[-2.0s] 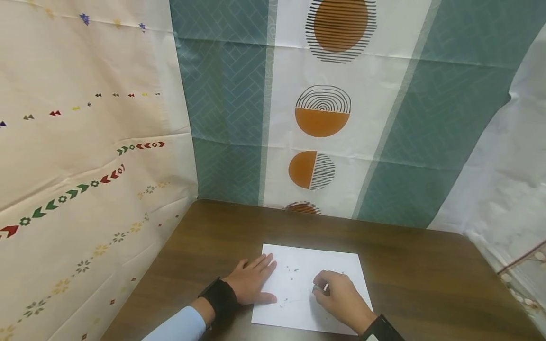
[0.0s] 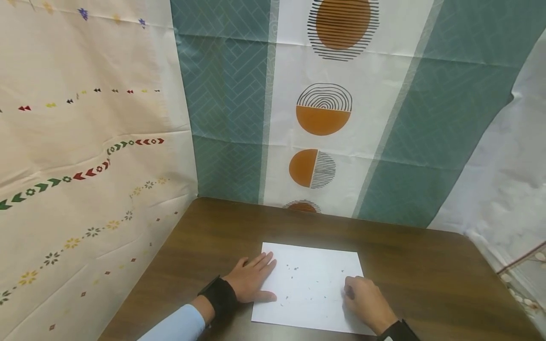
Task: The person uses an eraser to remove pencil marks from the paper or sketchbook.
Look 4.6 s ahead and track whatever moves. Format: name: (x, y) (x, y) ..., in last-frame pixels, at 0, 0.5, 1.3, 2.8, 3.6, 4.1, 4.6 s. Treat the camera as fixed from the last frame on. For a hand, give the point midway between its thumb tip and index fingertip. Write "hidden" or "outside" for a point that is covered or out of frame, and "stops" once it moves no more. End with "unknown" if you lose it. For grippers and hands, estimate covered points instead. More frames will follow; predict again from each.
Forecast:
small white eraser: (346, 291) (331, 291) (298, 299) (326, 296) (329, 300) (354, 299) (380, 289)
right hand: (344, 297) (327, 296) (295, 303) (323, 301) (328, 306) (351, 300) (374, 285)

